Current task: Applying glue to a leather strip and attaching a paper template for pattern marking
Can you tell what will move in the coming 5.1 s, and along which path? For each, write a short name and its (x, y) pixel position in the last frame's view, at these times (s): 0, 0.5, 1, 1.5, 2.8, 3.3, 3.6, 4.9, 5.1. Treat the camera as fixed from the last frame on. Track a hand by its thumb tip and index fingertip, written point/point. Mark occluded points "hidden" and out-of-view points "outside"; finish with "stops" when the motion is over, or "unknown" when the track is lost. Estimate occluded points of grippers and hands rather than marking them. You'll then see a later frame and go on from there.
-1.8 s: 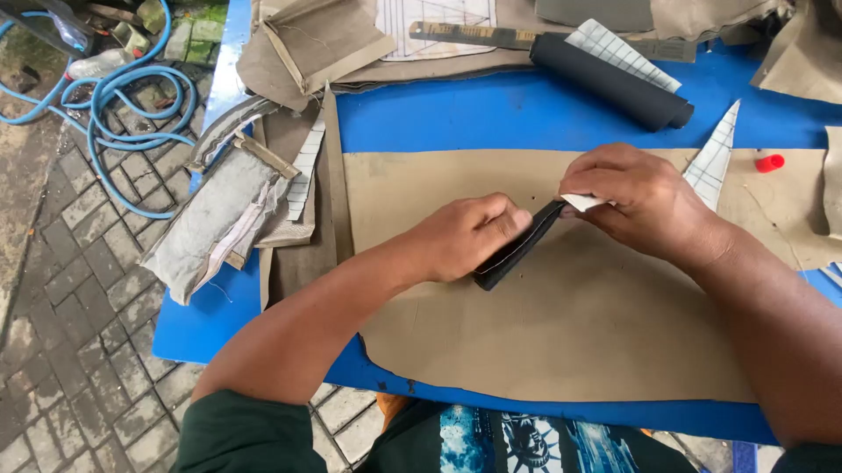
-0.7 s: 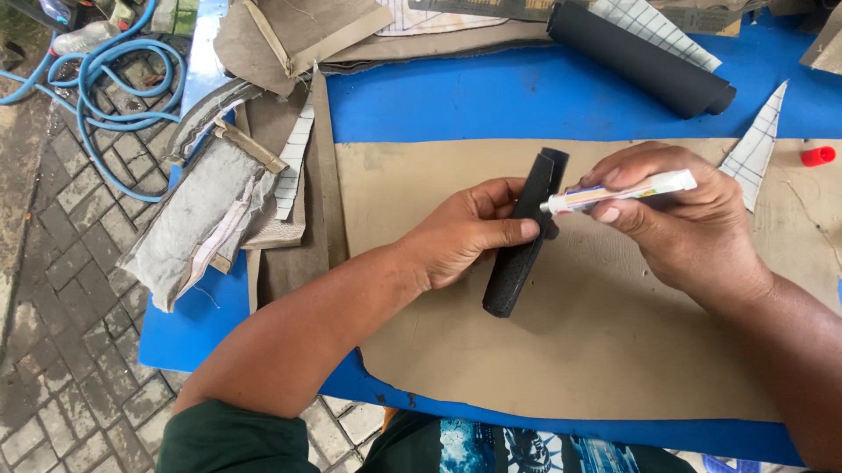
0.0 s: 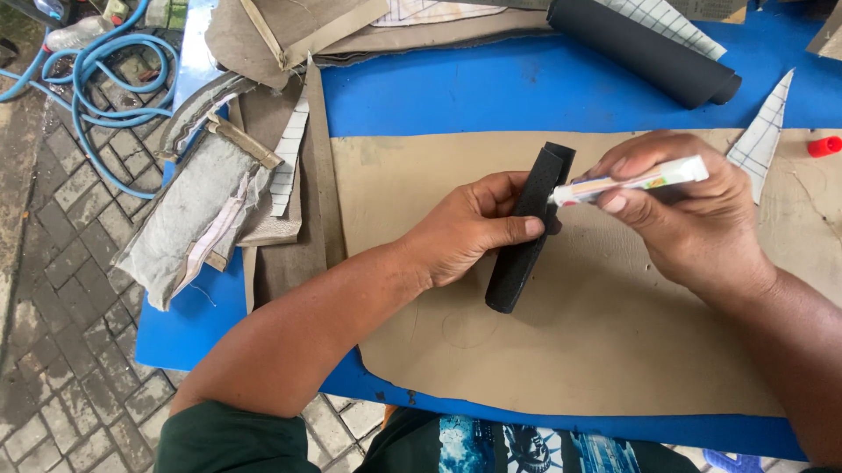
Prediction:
black leather piece with white grid backing: (530, 226) (514, 201) (508, 194) (526, 213) (552, 194) (573, 201) (577, 205) (525, 196) (518, 198)
white glue tube: (629, 183) (594, 218) (573, 280) (607, 205) (638, 161) (613, 174) (599, 197) (625, 153) (603, 169)
left hand: (538, 230)/(552, 181) (519, 195)/(521, 154) (513, 185)/(514, 148) (530, 211)/(544, 169) (519, 205)/(537, 210) (534, 314)/(491, 299) (495, 322)/(531, 252) (517, 302)/(529, 308) (506, 276)/(525, 301)
right hand: (605, 199)/(617, 175) (573, 243)/(583, 216) (557, 296)/(554, 299) (583, 229)/(594, 201) (582, 214)/(607, 150) (582, 221)/(593, 164) (597, 218)/(566, 182) (594, 174)/(599, 137) (564, 192)/(578, 138)

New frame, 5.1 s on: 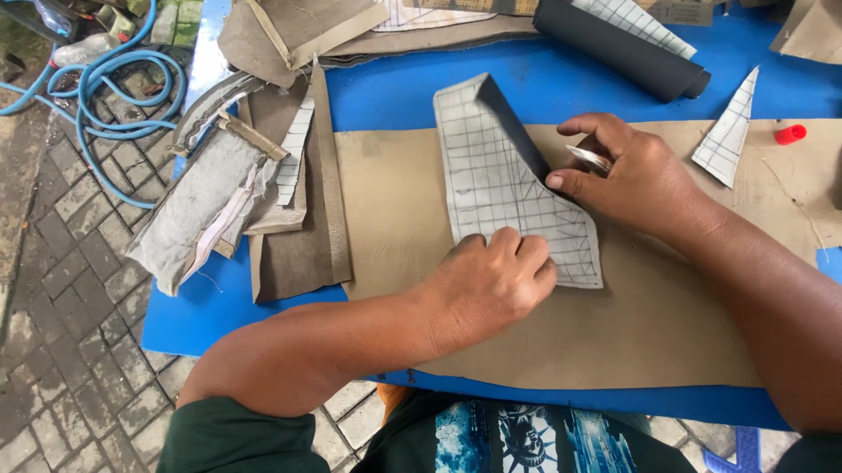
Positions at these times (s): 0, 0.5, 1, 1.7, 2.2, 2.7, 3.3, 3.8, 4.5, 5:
black leather piece with white grid backing: (510, 187) (522, 145) (520, 139) (519, 144) (520, 144) (518, 144) (520, 133) (521, 136) (535, 165) (537, 158)
white glue tube: (588, 159) (612, 134) (511, 240) (555, 229) (623, 219) (576, 209) (582, 200) (580, 217) (577, 186) (514, 221)
left hand: (501, 257)/(519, 280) (501, 242)/(528, 221) (454, 236)/(494, 212) (461, 228)/(501, 202) (457, 227)/(502, 201) (480, 240)/(490, 243) (485, 207)/(490, 197) (451, 207)/(470, 230) (553, 348)/(530, 251) (557, 354)/(534, 252)
right hand: (553, 181)/(565, 132) (590, 159)/(586, 144) (506, 256)/(491, 229) (545, 252)/(534, 230) (618, 235)/(598, 231) (568, 243)/(541, 213) (570, 211)/(563, 201) (583, 223)/(562, 213) (573, 208)/(549, 189) (514, 236)/(494, 208)

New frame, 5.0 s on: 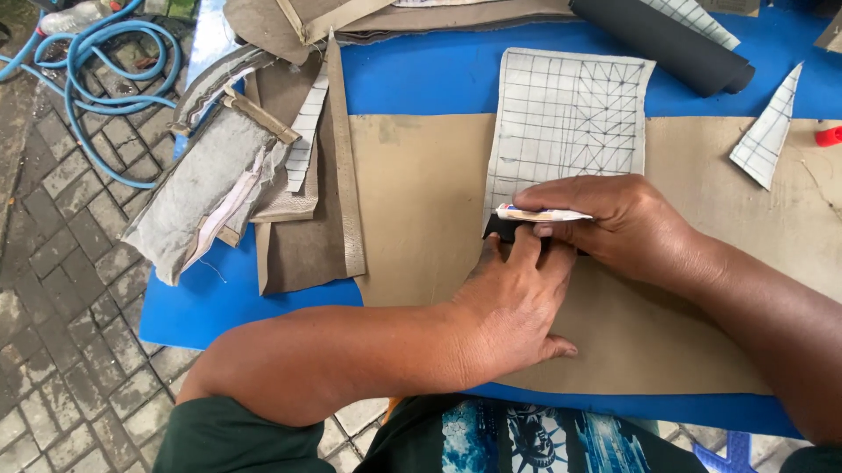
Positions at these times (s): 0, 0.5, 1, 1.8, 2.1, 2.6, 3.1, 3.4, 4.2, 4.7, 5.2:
black leather piece with white grid backing: (567, 147) (568, 152) (567, 139) (568, 135) (570, 160) (572, 164) (576, 176) (578, 178) (581, 158) (565, 185) (564, 188)
white glue tube: (542, 214) (655, 210) (628, 203) (610, 220) (616, 237) (553, 188) (603, 199) (661, 181) (619, 216) (612, 243) (605, 186)
left hand: (576, 354)/(557, 247) (576, 337)/(586, 235) (509, 224)/(515, 224) (510, 203)/(519, 216) (536, 224)/(542, 240) (572, 368)/(567, 250) (572, 356)/(569, 249) (571, 325)/(578, 237) (517, 205)/(525, 225) (580, 339)/(577, 242) (587, 352)/(574, 240)
right hand: (540, 230)/(521, 200) (646, 226)/(625, 218) (614, 222)/(598, 204) (602, 233)/(590, 200) (626, 249)/(596, 236) (552, 205)/(539, 178) (601, 201)/(582, 207) (652, 196)/(636, 184) (623, 228)/(608, 207) (619, 259)/(608, 244) (588, 203)/(580, 181)

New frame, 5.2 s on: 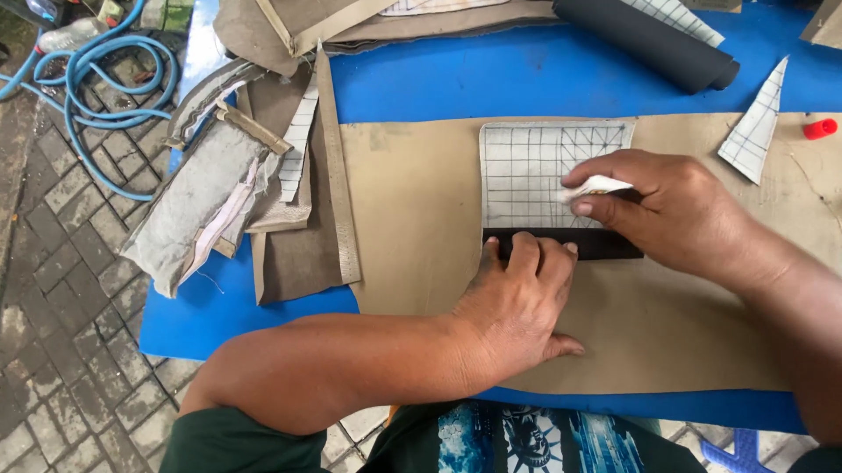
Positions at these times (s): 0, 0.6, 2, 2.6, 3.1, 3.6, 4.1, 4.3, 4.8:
black leather piece with white grid backing: (554, 191) (554, 183) (563, 172) (564, 169) (574, 192) (575, 217) (572, 221) (564, 221) (580, 217)
white glue tube: (593, 188) (560, 205) (631, 178) (632, 176) (651, 156) (603, 187) (548, 219) (597, 210) (631, 225)
left hand: (582, 353)/(566, 242) (583, 349)/(557, 242) (538, 217)/(525, 217) (535, 223)/(537, 203) (538, 222)/(546, 238) (576, 359)/(562, 258) (577, 365)/(558, 256) (573, 356)/(562, 258) (553, 297)/(569, 243)
right hand: (578, 205)/(569, 184) (551, 219)/(532, 204) (617, 202)/(616, 187) (616, 200)/(621, 189) (635, 178)/(629, 161) (589, 213)/(578, 184) (535, 231)/(522, 213) (576, 231)/(573, 217) (621, 271)/(609, 244)

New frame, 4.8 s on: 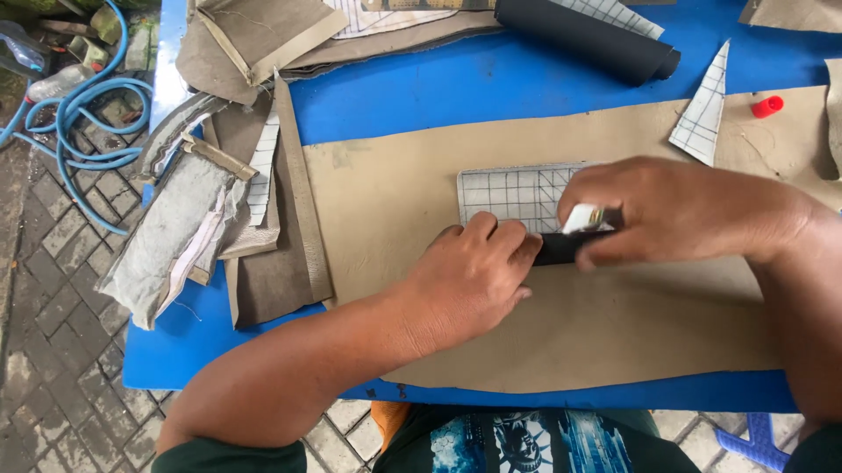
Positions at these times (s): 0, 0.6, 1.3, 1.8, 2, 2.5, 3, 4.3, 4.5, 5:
black leather piece with white grid backing: (535, 214) (540, 203) (537, 209) (512, 215) (531, 209) (536, 206) (533, 187) (508, 221) (513, 240) (525, 236)
white glue tube: (584, 218) (575, 199) (573, 128) (493, 171) (559, 162) (597, 199) (597, 158) (587, 202) (593, 208) (612, 144)
left hand: (520, 296)/(527, 241) (539, 289)/(537, 216) (549, 341)/(538, 234) (548, 336)/(535, 229) (545, 335)/(535, 229) (516, 270)/(537, 227) (485, 173)/(503, 162) (484, 180)/(494, 149) (508, 250)/(534, 186) (524, 264)/(541, 215)
right hand: (579, 264)/(567, 238) (584, 215)/(569, 200) (567, 151)/(552, 133) (480, 183)/(476, 174) (547, 173)/(547, 170) (586, 242)/(574, 208) (584, 170)/(575, 163) (582, 173)/(558, 188) (575, 172)/(559, 195) (598, 149)/(588, 143)

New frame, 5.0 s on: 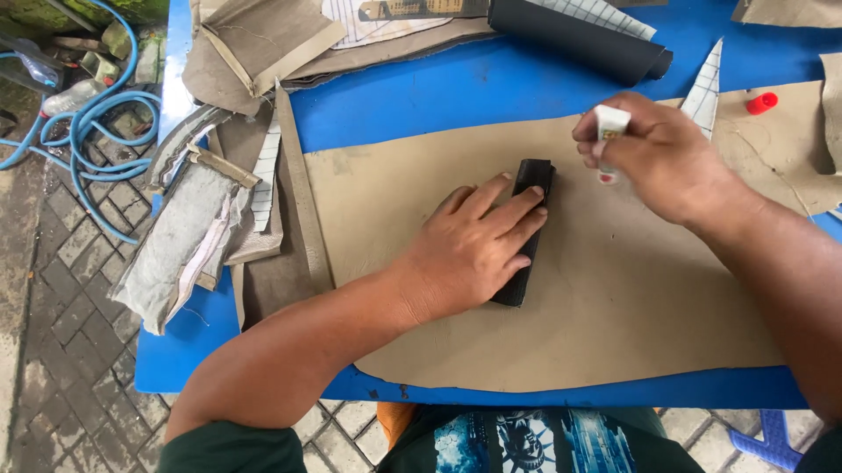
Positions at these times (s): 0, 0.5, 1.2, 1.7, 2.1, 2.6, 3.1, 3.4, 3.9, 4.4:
black leather piece with white grid backing: (525, 233) (522, 235) (519, 234) (517, 240) (517, 236) (516, 239) (512, 232) (499, 222) (495, 196) (502, 160)
white glue tube: (609, 139) (593, 146) (553, 277) (568, 222) (614, 132) (572, 209) (595, 178) (549, 248) (561, 238) (574, 229)
left hand: (525, 260)/(540, 211) (520, 272)/(542, 208) (515, 319)/(540, 198) (516, 326)/(544, 198) (514, 326)/(541, 194) (515, 324)/(541, 192) (522, 251)/(506, 154) (461, 207)/(477, 129) (432, 165)/(452, 109) (503, 248)/(504, 169)
right hand: (596, 145)/(585, 139) (575, 147)/(583, 145) (532, 275)/(529, 268) (546, 232)/(542, 216) (600, 120)/(599, 126) (554, 205)/(553, 203) (566, 181)/(552, 174) (522, 279)/(508, 244) (546, 275)/(538, 181) (553, 217)/(582, 205)

